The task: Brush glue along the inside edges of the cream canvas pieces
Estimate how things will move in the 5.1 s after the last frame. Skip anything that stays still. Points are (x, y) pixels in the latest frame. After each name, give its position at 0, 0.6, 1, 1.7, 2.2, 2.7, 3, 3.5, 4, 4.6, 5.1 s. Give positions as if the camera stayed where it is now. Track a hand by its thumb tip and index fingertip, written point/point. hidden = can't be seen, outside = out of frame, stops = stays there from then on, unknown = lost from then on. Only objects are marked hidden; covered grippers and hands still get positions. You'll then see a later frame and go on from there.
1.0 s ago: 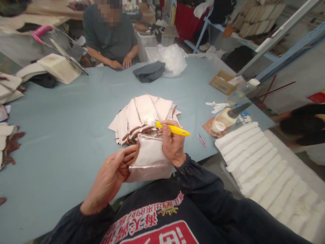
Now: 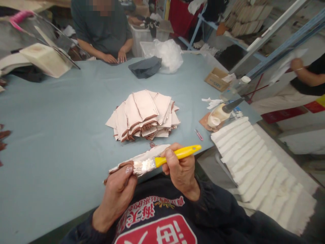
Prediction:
yellow-handled glue brush: (167, 159) (169, 164) (178, 164) (174, 149) (151, 152) (154, 132) (147, 149) (152, 182) (189, 164) (171, 161) (163, 162)
cream canvas piece with brown trim: (140, 161) (141, 165) (146, 167) (160, 175) (153, 181) (143, 172) (140, 182) (140, 187) (149, 173) (130, 159) (129, 157)
left hand: (133, 172)/(134, 183) (142, 175)/(147, 183) (144, 179)/(148, 186) (149, 180)/(142, 178) (141, 188)/(135, 182) (99, 178)/(126, 173) (132, 186)/(139, 176) (129, 183)/(133, 181) (132, 179)/(134, 176) (131, 180)/(133, 193) (131, 178)/(134, 189)
right hand: (166, 147)/(164, 156) (169, 151)/(168, 161) (177, 152)/(175, 162) (171, 147)/(165, 150) (150, 154)/(143, 154) (153, 130)/(147, 130) (142, 148)/(137, 146) (148, 199)/(140, 190) (192, 168)/(179, 163) (169, 151)/(168, 158) (154, 154)/(161, 159)

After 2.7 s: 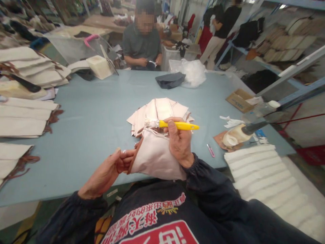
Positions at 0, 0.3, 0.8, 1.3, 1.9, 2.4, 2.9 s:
yellow-handled glue brush: (171, 125) (162, 137) (164, 154) (195, 145) (180, 148) (173, 149) (166, 135)
cream canvas piece with brown trim: (155, 155) (151, 160) (151, 165) (158, 159) (144, 146) (143, 146) (141, 148)
left hand: (123, 148)/(140, 155) (145, 159)/(151, 158) (144, 157)/(145, 160) (145, 158)/(146, 158) (142, 162)/(141, 174) (141, 162)/(142, 173) (136, 164)/(138, 173)
right hand: (170, 122)/(165, 122) (159, 134)/(154, 133) (159, 162)/(154, 157) (196, 149)/(187, 144) (180, 137)/(177, 147) (168, 140)/(171, 149) (154, 132)/(163, 142)

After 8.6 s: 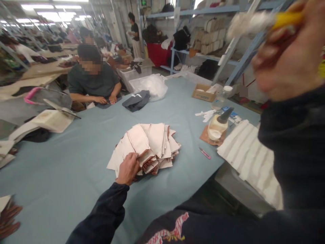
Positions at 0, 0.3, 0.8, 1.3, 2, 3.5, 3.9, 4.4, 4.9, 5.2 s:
yellow-handled glue brush: hidden (174, 137) (109, 211) outside outside outside outside outside outside (117, 241)
cream canvas piece with brown trim: (127, 148) (123, 148) (76, 242) outside outside (110, 241) (86, 241) outside (87, 241) (91, 241)
left hand: (136, 161)/(139, 157) (106, 164)/(111, 161) (61, 240)/(53, 231) outside outside outside/(94, 235) outside outside outside outside

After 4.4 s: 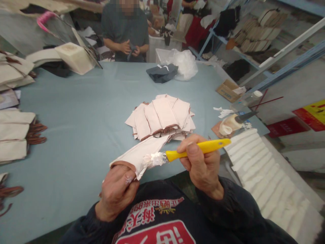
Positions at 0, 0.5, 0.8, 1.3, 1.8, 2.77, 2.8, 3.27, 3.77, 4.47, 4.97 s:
yellow-handled glue brush: (185, 152) (175, 170) (178, 153) (173, 161) (177, 145) (177, 135) (183, 135) (199, 146) (210, 151) (191, 193) (200, 177)
cream canvas piece with brown trim: (140, 153) (139, 153) (141, 154) (142, 154) (145, 164) (155, 163) (155, 163) (172, 174) (160, 157) (149, 155) (166, 156)
left hand: (133, 172)/(137, 183) (135, 170)/(139, 180) (136, 169)/(141, 178) (136, 173)/(142, 182) (145, 180)/(149, 190) (145, 163)/(145, 160) (145, 164)/(146, 160) (152, 166)/(157, 165) (150, 168)/(149, 181) (146, 174)/(150, 181) unknown
right hand: (182, 148)/(175, 157) (173, 162)/(166, 168) (177, 146)/(171, 154) (175, 145)/(171, 158) (184, 134)/(175, 143) (183, 132)/(172, 135) (188, 132)/(175, 136) (198, 143)/(185, 147) (216, 149)/(201, 152) (194, 200)/(182, 200) (177, 174)/(173, 164)

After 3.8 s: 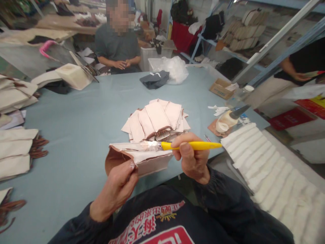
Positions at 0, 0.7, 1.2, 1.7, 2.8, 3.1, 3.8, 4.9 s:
yellow-handled glue brush: (178, 146) (159, 185) (181, 173) (215, 149) (188, 136) (184, 150) (197, 145) (188, 184)
cream canvas piece with brown trim: (145, 158) (136, 157) (151, 156) (168, 155) (156, 160) (161, 169) (166, 169) (152, 162)
left hand: (135, 169)/(134, 181) (133, 175)/(138, 182) unknown
right hand: (181, 143)/(171, 148) (157, 189)/(154, 193) (158, 171)/(155, 162) (201, 152)/(186, 143) (192, 135)/(179, 135) (186, 152)/(176, 158) (195, 144)/(184, 150) (179, 180)/(175, 189)

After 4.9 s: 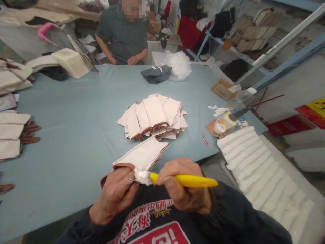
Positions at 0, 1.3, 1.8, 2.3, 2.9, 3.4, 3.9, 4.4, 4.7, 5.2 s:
yellow-handled glue brush: (173, 180) (150, 131) (170, 127) (167, 126) (162, 135) (172, 143) (171, 147) (138, 164) (135, 167) (128, 170)
cream canvas piece with brown trim: (142, 156) (131, 163) (137, 156) (151, 156) (150, 157) (152, 152) (142, 150) (125, 145) (125, 145) (121, 147)
left hand: (133, 176)/(136, 187) (109, 184)/(126, 171) (125, 149)/(128, 155) (135, 152)/(132, 155) (139, 152)/(140, 154) (144, 149)/(140, 159) (134, 151)/(134, 156) (119, 159)/(123, 169) (116, 161)/(120, 169) (114, 163)/(116, 173)
right hand: (164, 175)/(159, 184) (145, 133)/(141, 131) (176, 122)/(164, 127) (166, 123)/(158, 131) (160, 136)/(152, 140) (167, 144)/(162, 147) (169, 152)/(162, 151) (126, 162)/(125, 168) (119, 166)/(116, 172) (120, 164)/(117, 171)

